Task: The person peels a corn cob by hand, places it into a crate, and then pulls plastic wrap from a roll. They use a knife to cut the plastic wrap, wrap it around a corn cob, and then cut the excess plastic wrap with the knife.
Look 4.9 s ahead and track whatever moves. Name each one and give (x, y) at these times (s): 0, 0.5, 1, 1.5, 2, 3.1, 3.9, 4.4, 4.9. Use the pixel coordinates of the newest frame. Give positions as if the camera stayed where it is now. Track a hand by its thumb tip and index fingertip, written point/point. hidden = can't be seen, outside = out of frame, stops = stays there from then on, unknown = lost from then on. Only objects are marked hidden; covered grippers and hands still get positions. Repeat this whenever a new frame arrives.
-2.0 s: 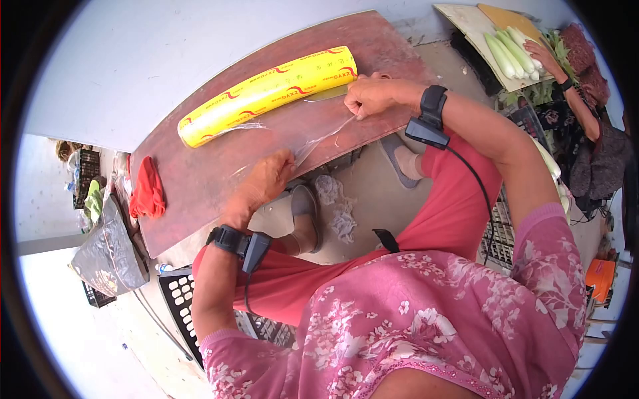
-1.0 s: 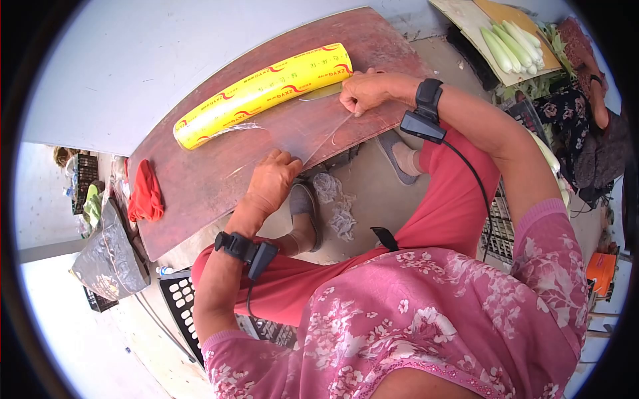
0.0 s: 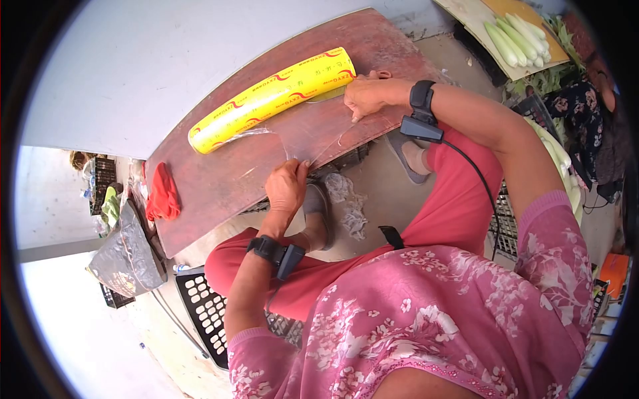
left hand: (305, 164)/(297, 171) (305, 167)/(293, 172) (305, 172)/(285, 170) (306, 170)/(308, 141) (305, 170)/(312, 147) stops
right hand: (358, 124)/(361, 113) (358, 124)/(360, 111) (357, 123)/(358, 111) (359, 117)/(363, 108) (358, 101)/(361, 98) (364, 105)/(362, 103) (346, 99)/(351, 101) (350, 97)/(351, 98) (357, 100)/(358, 98)

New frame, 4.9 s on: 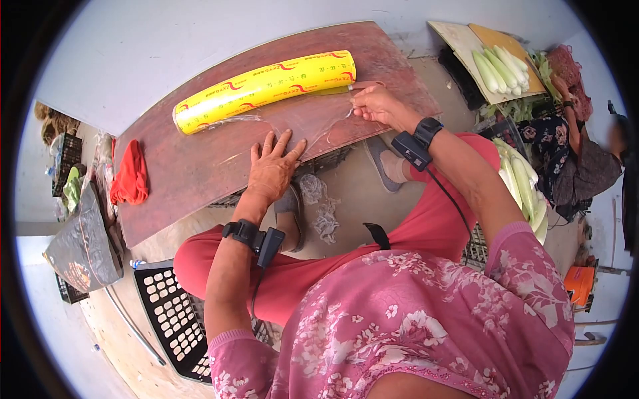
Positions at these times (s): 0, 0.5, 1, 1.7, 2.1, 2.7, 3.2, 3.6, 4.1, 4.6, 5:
right hand: (351, 102)/(352, 101) (345, 95)/(348, 99) (345, 98)/(345, 100) (354, 106)/(357, 108) (350, 109)/(352, 112) (349, 110)/(347, 110) (351, 120)/(349, 117) (355, 115)/(352, 115) (338, 134)/(339, 127) (335, 140)/(336, 137) (331, 142)/(334, 138)

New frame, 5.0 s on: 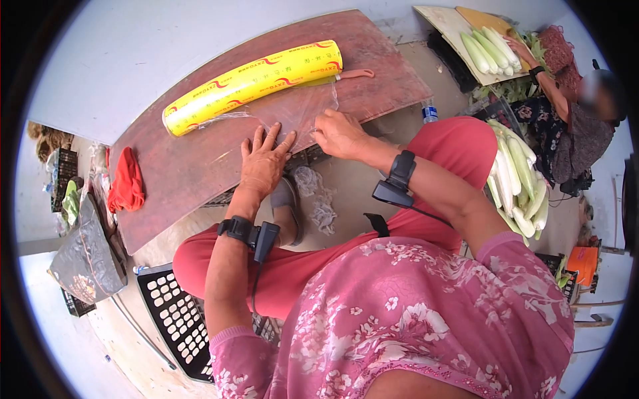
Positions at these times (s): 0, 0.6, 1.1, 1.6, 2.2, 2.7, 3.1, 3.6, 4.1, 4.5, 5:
right hand: (319, 132)/(322, 128) (352, 152)/(351, 150) (332, 87)/(335, 90) (335, 85)/(333, 86) (337, 99)/(339, 100) (338, 98)/(338, 97) (338, 105)/(342, 103) (341, 106)/(345, 103) (336, 101)/(335, 103) (335, 107)/(333, 106) (335, 105)/(333, 108)

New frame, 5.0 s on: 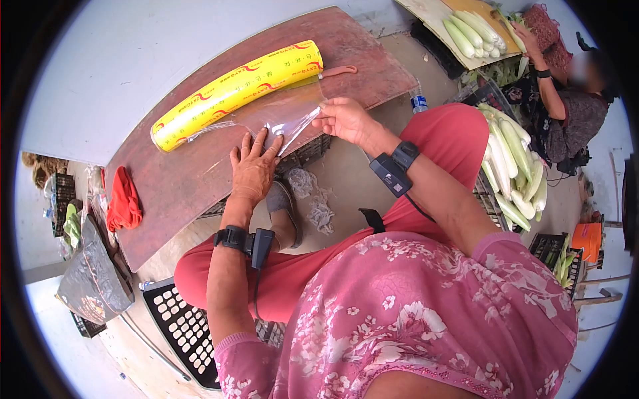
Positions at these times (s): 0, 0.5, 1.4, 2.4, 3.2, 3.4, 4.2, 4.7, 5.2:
clear plastic wrap sheet: (278, 114) (279, 115) (277, 118) (278, 119) (279, 121) (274, 128) stops
pale green corn cob: hidden hidden hidden hidden hidden hidden (494, 23) (490, 22) (471, 7)
right hand: (319, 105)/(318, 108) (323, 115)/(325, 115) (322, 116)/(320, 112) (336, 145)/(320, 124) (346, 152)/(324, 132) (350, 154)/(331, 137) (468, 57)/(475, 53) (476, 35)/(493, 27) (471, 16)/(482, 18)

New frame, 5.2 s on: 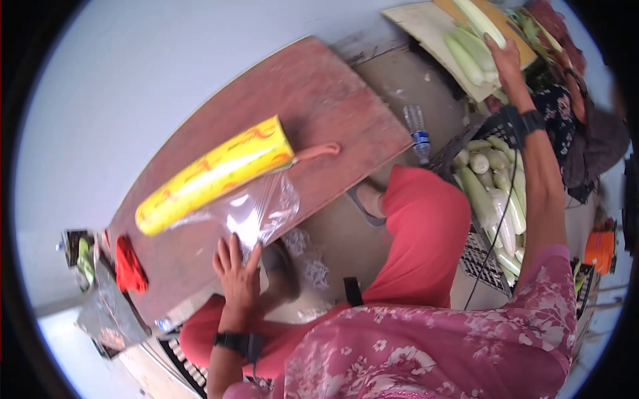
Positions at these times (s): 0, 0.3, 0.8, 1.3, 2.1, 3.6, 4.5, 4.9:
clear plastic wrap sheet: (255, 206) (255, 206) (255, 206) (255, 206) (255, 206) (255, 206) (255, 206) (239, 202)
pale green corn cob: (480, 22) (311, 118) (246, 213) (255, 216) (284, 242) (257, 223) stops
left hand: (253, 271)/(255, 244) (254, 265)/(258, 240) (252, 260)/(260, 237) (252, 262)/(261, 236) (249, 262)/(260, 237) (249, 263)/(259, 239) (254, 269)/(261, 244) (244, 261)/(236, 250)
right hand: (481, 34)/(493, 34) (368, 115)/(359, 82) (281, 205)/(272, 176) (297, 208)/(284, 182) (288, 218)/(291, 181) (269, 220)/(240, 207) stops

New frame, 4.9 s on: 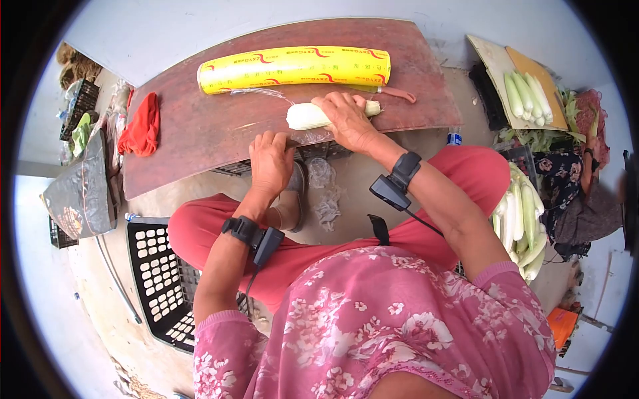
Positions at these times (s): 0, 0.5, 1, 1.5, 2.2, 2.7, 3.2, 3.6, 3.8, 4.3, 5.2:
clear plastic wrap sheet: (312, 100) (318, 98) (324, 95) (322, 91) (315, 84) (315, 82) (307, 75) (304, 71) (308, 69) (304, 73) (302, 80)
left hand: (289, 152)/(289, 137) (291, 141)/(291, 135) (288, 132)/(289, 129) (284, 114)/(282, 117) (328, 134)/(315, 94) (322, 126)/(316, 96) stops

